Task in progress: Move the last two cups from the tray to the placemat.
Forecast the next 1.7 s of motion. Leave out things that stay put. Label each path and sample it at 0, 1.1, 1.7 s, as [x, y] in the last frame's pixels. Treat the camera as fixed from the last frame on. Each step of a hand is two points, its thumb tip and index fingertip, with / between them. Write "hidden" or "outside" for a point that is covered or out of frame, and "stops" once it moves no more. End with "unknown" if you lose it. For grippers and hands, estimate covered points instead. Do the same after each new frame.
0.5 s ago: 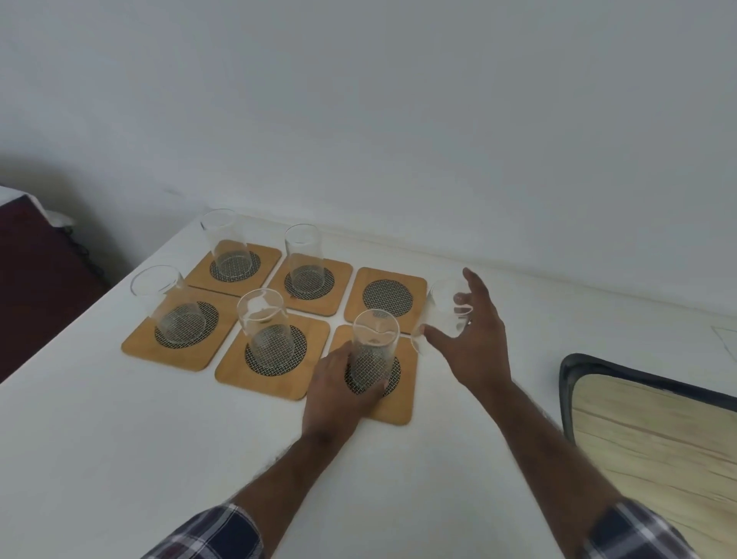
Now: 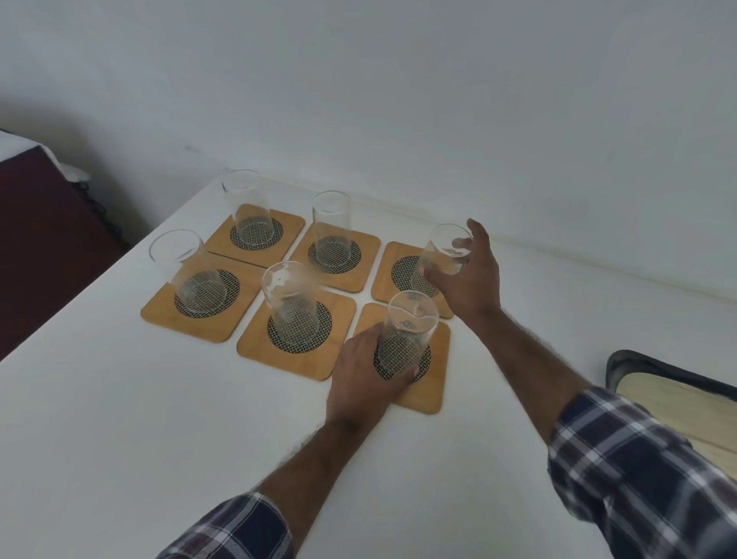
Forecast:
clear drinking glass: [440, 259] [424, 251] [429, 258]
left hand: [413, 366]/[380, 322] [414, 367]/[381, 323] [416, 384]/[378, 320]
right hand: [419, 269]/[467, 223] [405, 257]/[454, 223] [499, 330]/[539, 301]

